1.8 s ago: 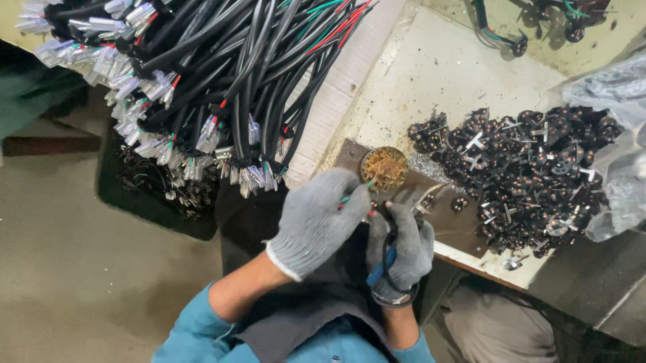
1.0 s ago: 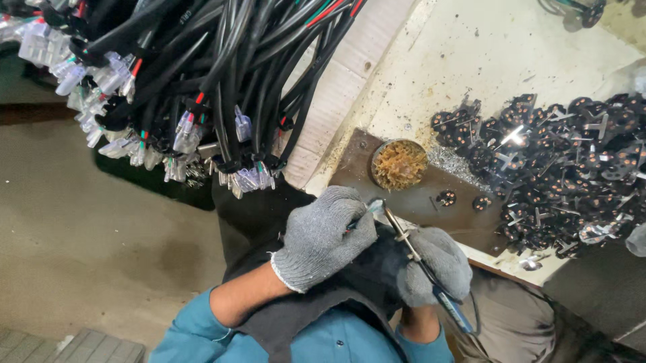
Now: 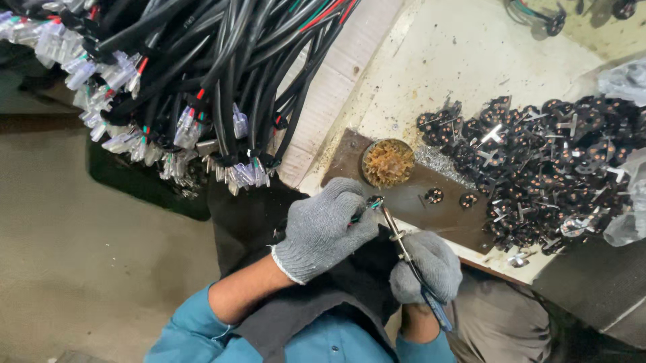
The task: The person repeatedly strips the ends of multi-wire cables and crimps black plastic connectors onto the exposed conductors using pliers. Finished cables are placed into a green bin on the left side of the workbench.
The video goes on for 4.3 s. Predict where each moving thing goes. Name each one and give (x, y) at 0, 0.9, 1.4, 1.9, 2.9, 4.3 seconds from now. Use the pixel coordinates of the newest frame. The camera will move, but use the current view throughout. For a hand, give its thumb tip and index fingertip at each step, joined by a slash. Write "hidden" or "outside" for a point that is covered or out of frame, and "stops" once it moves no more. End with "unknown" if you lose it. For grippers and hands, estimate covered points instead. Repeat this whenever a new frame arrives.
blue-handled soldering iron: (414, 270) (409, 268) (418, 263) (412, 262) (455, 219) (428, 252)
black cable with red and green wires: (359, 216) (358, 217) (359, 214) (358, 211) (341, 204) (380, 241)
round black connector: (376, 202) (376, 203) (378, 201) (375, 200) (360, 195) (388, 226)
left hand: (375, 219)/(361, 208) (378, 219)/(362, 209) (377, 219)/(361, 208) (375, 213)/(360, 205) (357, 202)/(345, 197) (377, 256)/(378, 242)
right hand: (412, 252)/(411, 237) (404, 256)/(406, 238) (409, 245)/(406, 232) (413, 243)/(411, 230) (427, 202)/(462, 197) (387, 247)/(433, 229)

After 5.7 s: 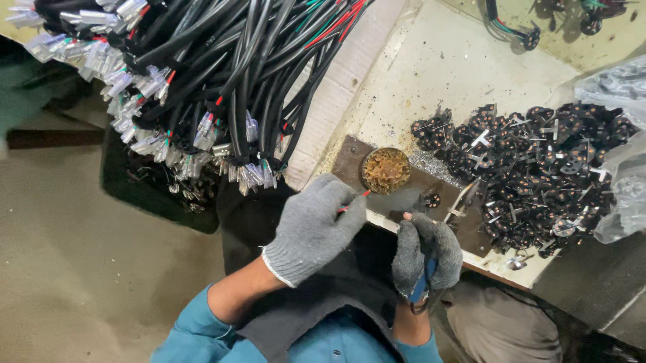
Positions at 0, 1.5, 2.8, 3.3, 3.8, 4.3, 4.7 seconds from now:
blue-handled soldering iron: (438, 242) (391, 238) (419, 267) (399, 269) (409, 265) (427, 259) (426, 257)
black cable with red and green wires: (348, 207) (363, 201) (370, 209) (363, 213) (362, 209) stops
left hand: (364, 201)/(354, 199) (365, 208)/(364, 199) (376, 215)/(362, 212) (375, 213)/(359, 211) (375, 213)/(360, 208) stops
right hand: (407, 224)/(423, 221) (367, 215)/(383, 207) (408, 255)/(406, 239) (396, 253)/(399, 243) (401, 246)/(402, 238) (413, 244)/(409, 230) (415, 245)/(410, 231)

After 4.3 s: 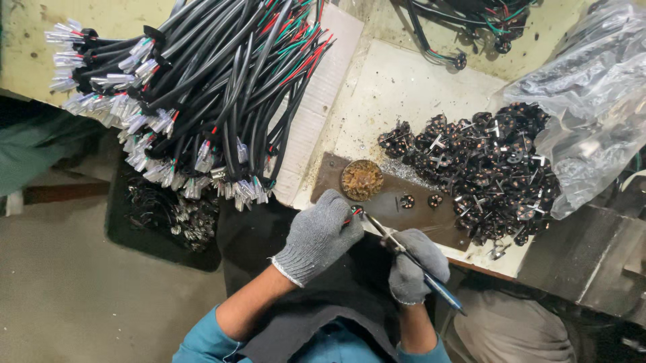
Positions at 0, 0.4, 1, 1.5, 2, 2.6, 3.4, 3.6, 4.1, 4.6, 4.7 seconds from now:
blue-handled soldering iron: (412, 260) (411, 258) (406, 264) (395, 266) (401, 261) (448, 259) (411, 256) (410, 257) (445, 249) (437, 245) (422, 241)
black cable with red and green wires: (348, 219) (350, 219) (350, 222) (351, 222) (350, 219) (352, 217) (354, 218) (354, 217) (354, 215) (347, 212) (334, 209)
round black connector: (357, 211) (358, 211) (357, 213) (357, 213) (357, 211) (359, 208) (361, 208) (360, 208) (361, 207) (354, 204) (343, 200)
left hand: (359, 222)/(346, 217) (360, 225)/(346, 218) (361, 225)/(346, 222) (362, 224)/(347, 221) (361, 225)/(345, 220) (361, 218)/(346, 215) (365, 221)/(349, 216) (364, 222)/(349, 217) (363, 219)/(348, 216) (352, 210)/(340, 209) (345, 208)/(332, 207)
right hand: (398, 247)/(393, 236) (399, 247)/(394, 237) (395, 250)/(393, 238) (390, 247)/(387, 240) (391, 243)/(388, 234) (454, 248)/(449, 231) (401, 242)/(397, 231) (399, 244)/(396, 232) (447, 242)/(447, 230) (433, 229)/(454, 210) (413, 218)/(424, 207)

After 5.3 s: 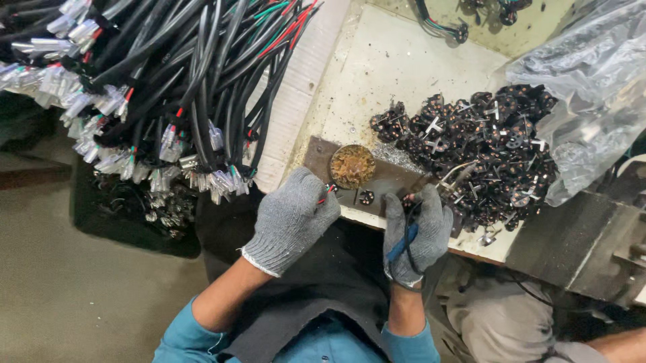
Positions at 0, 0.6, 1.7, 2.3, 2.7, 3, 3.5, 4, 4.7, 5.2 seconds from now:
blue-handled soldering iron: (416, 217) (406, 215) (404, 211) (405, 210) (453, 233) (420, 208) (494, 253) (447, 233) (393, 245) (404, 245)
black cable with red and green wires: (323, 199) (323, 206) (293, 231) outside hidden hidden hidden hidden hidden hidden
black cable with red and green wires: hidden hidden hidden hidden hidden (187, 10) (325, 235) (356, 234) (348, 231) (347, 250)
round black connector: (331, 188) (332, 196) (313, 209) hidden hidden hidden hidden hidden hidden hidden
round black connector: (410, 201) (397, 195) (399, 188) (405, 186) (400, 180) stops
left hand: (333, 197)/(318, 198) (334, 209)/(317, 205) (290, 244)/(293, 225) outside (230, 47)/(201, 45) (215, 47)/(206, 55) (319, 238)/(327, 233) (349, 238)/(348, 232) (339, 232)/(339, 227) (342, 261)/(340, 261)
right hand: (397, 198)/(430, 188) (392, 201)/(408, 180) (385, 196)/(398, 183) (392, 191)/(407, 177) (432, 216)/(446, 202) (405, 198)/(416, 184) (416, 231)/(456, 212) (409, 228)/(443, 209) (363, 244)/(401, 221) (370, 242)/(404, 216)

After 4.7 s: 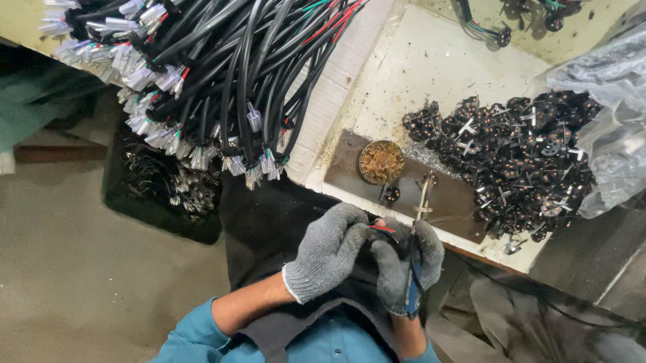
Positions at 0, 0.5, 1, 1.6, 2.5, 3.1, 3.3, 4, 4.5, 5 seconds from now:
blue-handled soldering iron: (416, 247) (427, 248) (425, 248) (436, 239) (430, 237) (429, 262) (416, 265) (413, 266) (427, 266) (430, 261)
black cable with red and green wires: (371, 229) (369, 247) (362, 259) (377, 243) (348, 207) (371, 208) (372, 209) stops
round black connector: (392, 194) (392, 194) (392, 194) (392, 194) (392, 194) (380, 196) (378, 196) (379, 202) stops
left hand: (363, 229)/(363, 224) (366, 256)/(362, 257) (381, 248)/(381, 248) (377, 247)/(372, 240) (363, 203)/(356, 199) (376, 214)/(371, 208) (378, 217)/(371, 209) (380, 220)/(364, 217) (385, 223)/(365, 216) (386, 222)/(367, 215)
right hand: (385, 243)/(425, 224) (392, 243)/(429, 219) (389, 244)/(431, 218) (406, 228)/(446, 213) (417, 221)/(430, 205) (416, 250)/(420, 234) (403, 252)/(407, 239) (408, 249)/(409, 240) (410, 254)/(416, 239) (414, 254)/(418, 238)

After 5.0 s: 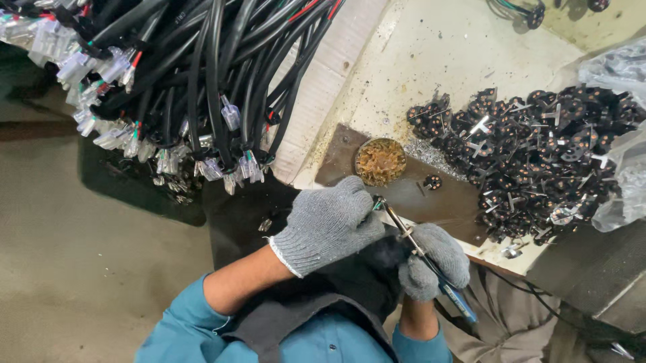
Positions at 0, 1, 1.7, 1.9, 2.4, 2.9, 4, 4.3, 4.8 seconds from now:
blue-handled soldering iron: (427, 260) (410, 263) (524, 283) (463, 228) (446, 212) (425, 221) (458, 240) (413, 250) (414, 238)
black cable with red and green wires: (368, 211) (367, 213) (368, 208) (367, 206) (368, 206) (369, 207) (355, 219) (368, 230) (363, 228)
round black connector: (378, 203) (376, 202) (378, 200) (378, 199) (378, 200) (378, 201) (366, 203) (380, 219) (369, 222)
round black connector: (432, 182) (432, 182) (432, 182) (432, 182) (432, 187) (397, 195) (412, 196) stops
left hand: (383, 221)/(362, 213) (380, 218)/(359, 215) (379, 213)/(364, 206) (377, 215)/(362, 208) (376, 211)/(363, 207) (378, 214)/(362, 208) (355, 237)/(357, 218) (365, 243)/(363, 228) (360, 246)/(359, 232)
right hand: (410, 253)/(415, 234) (401, 253)/(404, 237) (518, 283)/(518, 259) (473, 226)/(479, 206) (424, 192)/(445, 180) (399, 202)/(413, 195) (431, 224)/(438, 220) (382, 241)/(415, 228) (382, 231)/(422, 218)

